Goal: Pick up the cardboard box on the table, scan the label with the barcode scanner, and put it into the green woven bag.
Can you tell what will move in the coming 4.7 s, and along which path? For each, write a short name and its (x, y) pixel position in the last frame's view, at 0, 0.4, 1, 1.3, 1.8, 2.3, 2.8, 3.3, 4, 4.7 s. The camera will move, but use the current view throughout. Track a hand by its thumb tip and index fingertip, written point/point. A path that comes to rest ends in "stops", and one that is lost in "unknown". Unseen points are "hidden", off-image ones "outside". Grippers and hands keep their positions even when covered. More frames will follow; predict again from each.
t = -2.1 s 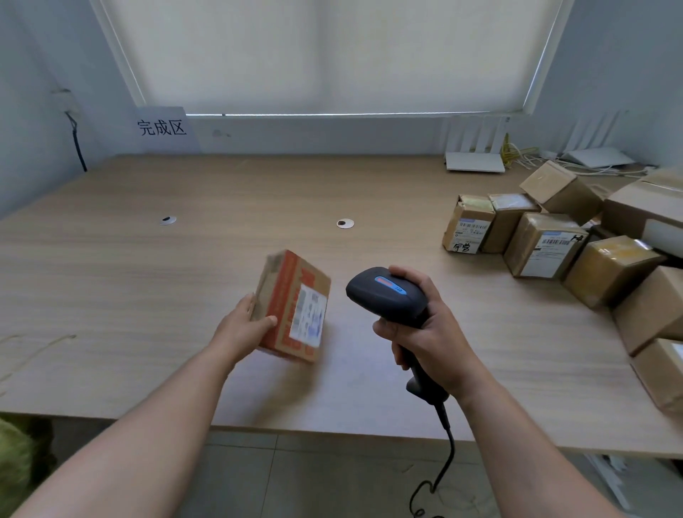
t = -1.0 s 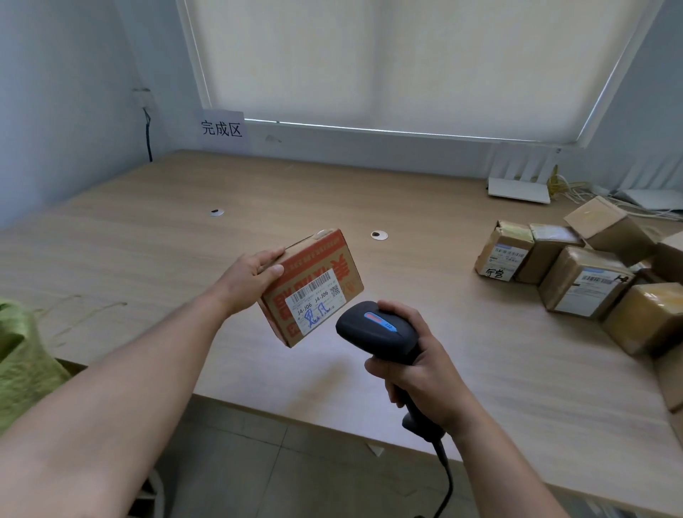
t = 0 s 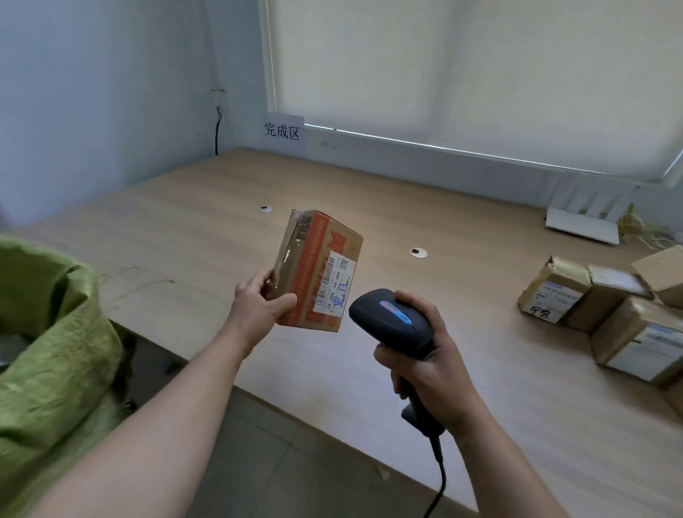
black handheld barcode scanner: (395, 326) (293, 303) outside outside outside (80, 312) (314, 352) (599, 444) outside outside
cardboard box with red print: (316, 271) (223, 260) outside outside outside outside outside hidden hidden hidden
left hand: (298, 297)/(281, 270) (200, 299)/(164, 274) outside outside outside (33, 335)/(13, 304) (252, 356)/(239, 316) (466, 413)/(452, 363) (642, 437)/(632, 387) outside
right hand: (380, 355)/(391, 297) (284, 335)/(282, 274) outside outside outside (77, 346)/(64, 288) (298, 391)/(304, 320) (567, 480)/(594, 404) outside outside

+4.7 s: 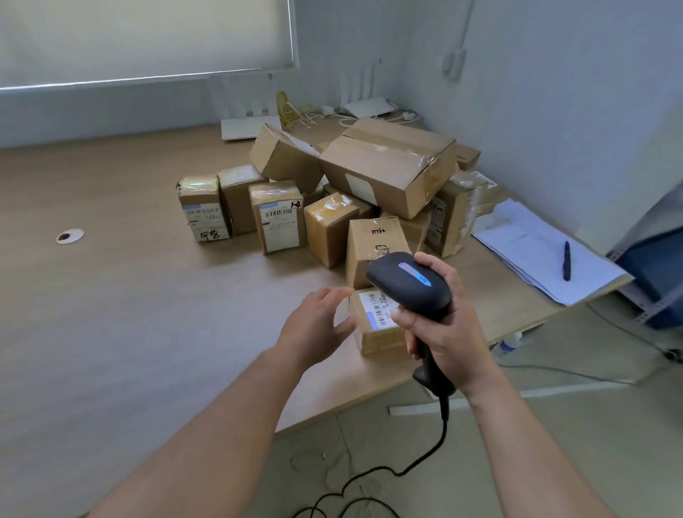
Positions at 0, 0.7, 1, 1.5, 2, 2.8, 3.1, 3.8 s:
black handheld barcode scanner: (412, 288) (466, 287) (457, 289) (356, 294) (228, 336) (156, 378) (126, 393) outside
small brown cardboard box with white label: (377, 319) (411, 334) (408, 336) (280, 341) (136, 322) (86, 339) (61, 354) outside
left hand: (357, 312)/(353, 282) (400, 344)/(383, 313) (400, 356)/(384, 328) (283, 369)/(249, 335) (159, 338)/(121, 323) (110, 353)/(83, 329) (87, 367)/(61, 341) outside
right hand: (393, 315)/(411, 259) (452, 310)/(464, 263) (439, 312)/(457, 263) (338, 321)/(351, 264) (212, 377)/(215, 305) (134, 426)/(142, 343) (103, 442)/(111, 357) outside

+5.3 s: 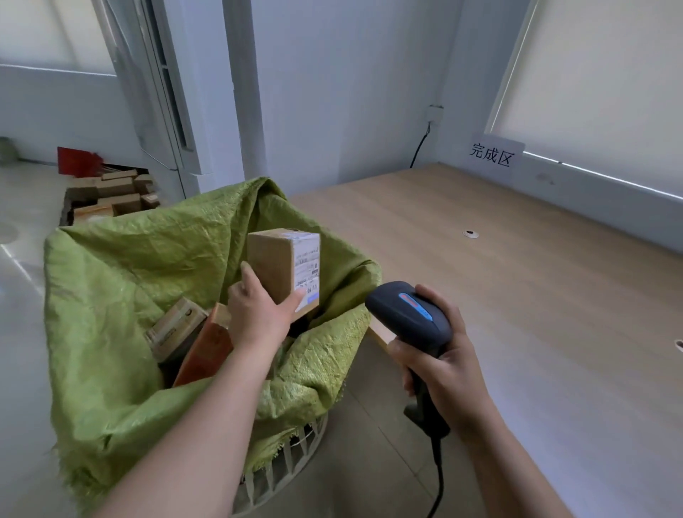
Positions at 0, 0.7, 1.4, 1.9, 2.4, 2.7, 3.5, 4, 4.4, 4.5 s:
black handheld barcode scanner: (412, 319) (553, 368) outside hidden outside outside outside outside outside outside
small brown cardboard box with white label: (284, 270) (294, 307) stops
left hand: (302, 286)/(242, 260) (445, 337)/(415, 288) outside outside outside outside outside outside outside outside
right hand: (394, 349)/(412, 291) (524, 397)/(553, 338) outside unknown

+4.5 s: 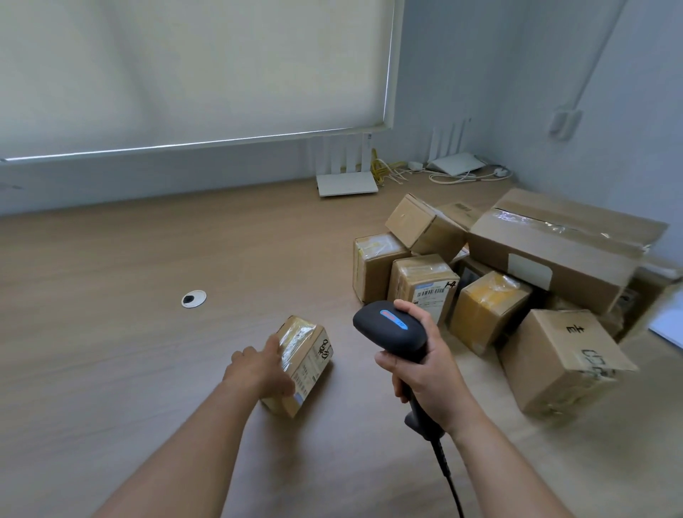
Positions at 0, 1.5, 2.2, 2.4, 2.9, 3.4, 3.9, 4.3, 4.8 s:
black handheld barcode scanner: (394, 332) (391, 346) (309, 452) (221, 517) hidden hidden hidden hidden hidden
small yellow-taped box with handwriting on its label: (299, 364) (284, 304) (183, 401) (112, 440) outside hidden hidden hidden hidden
left hand: (289, 383)/(277, 340) (298, 353)/(256, 297) (216, 480)/(106, 435) outside unknown
right hand: (376, 357)/(390, 304) (370, 382)/(384, 311) (295, 515)/(293, 416) outside/(198, 477) unknown

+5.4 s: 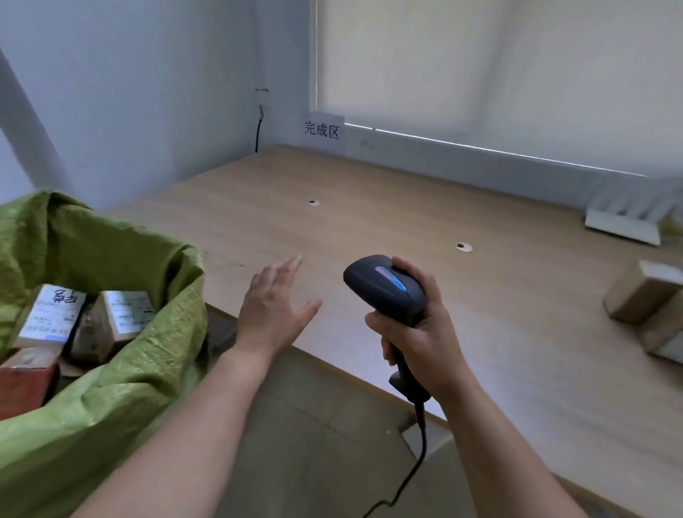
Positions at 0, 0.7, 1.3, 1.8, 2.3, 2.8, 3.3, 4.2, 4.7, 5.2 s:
black handheld barcode scanner: (390, 292) outside outside outside outside outside outside outside (661, 372) (566, 321)
cardboard box with black lettering: outside outside outside outside outside outside (659, 394) (605, 387) (491, 351) (421, 338)
left hand: (317, 295)/(296, 250) (652, 404)/(629, 337) outside outside outside outside (651, 435)/(610, 348) (600, 400)/(577, 351) (495, 355)/(472, 317) (430, 342)/(401, 307)
right hand: (367, 319)/(387, 265) outside outside outside outside outside outside outside (630, 390)/(668, 346) (548, 340)/(564, 298)

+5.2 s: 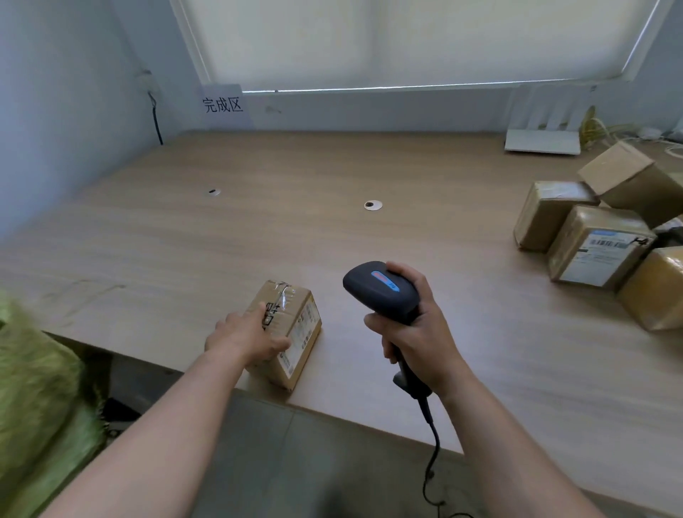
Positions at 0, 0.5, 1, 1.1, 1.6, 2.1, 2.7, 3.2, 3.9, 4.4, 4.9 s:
black handheld barcode scanner: (385, 294) (277, 303) (238, 328) (236, 326) (249, 315) (222, 296) (16, 306) outside outside (142, 315) (446, 349)
cardboard box with black lettering: (285, 333) (255, 332) (226, 307) (230, 301) (237, 292) (216, 283) (2, 293) outside outside outside hidden
left hand: (289, 337)/(263, 302) (250, 341)/(234, 300) (197, 331)/(183, 289) (204, 328)/(189, 287) (218, 320)/(190, 272) (198, 310)/(164, 259) outside outside outside (114, 334)/(92, 293) (346, 345)/(327, 292)
right hand: (368, 321)/(381, 266) (266, 326)/(272, 276) (224, 357)/(233, 298) (222, 355)/(233, 294) (227, 349)/(246, 288) (206, 330)/(215, 266) (34, 343)/outside outside outside (133, 351)/(125, 287) (414, 386)/(446, 309)

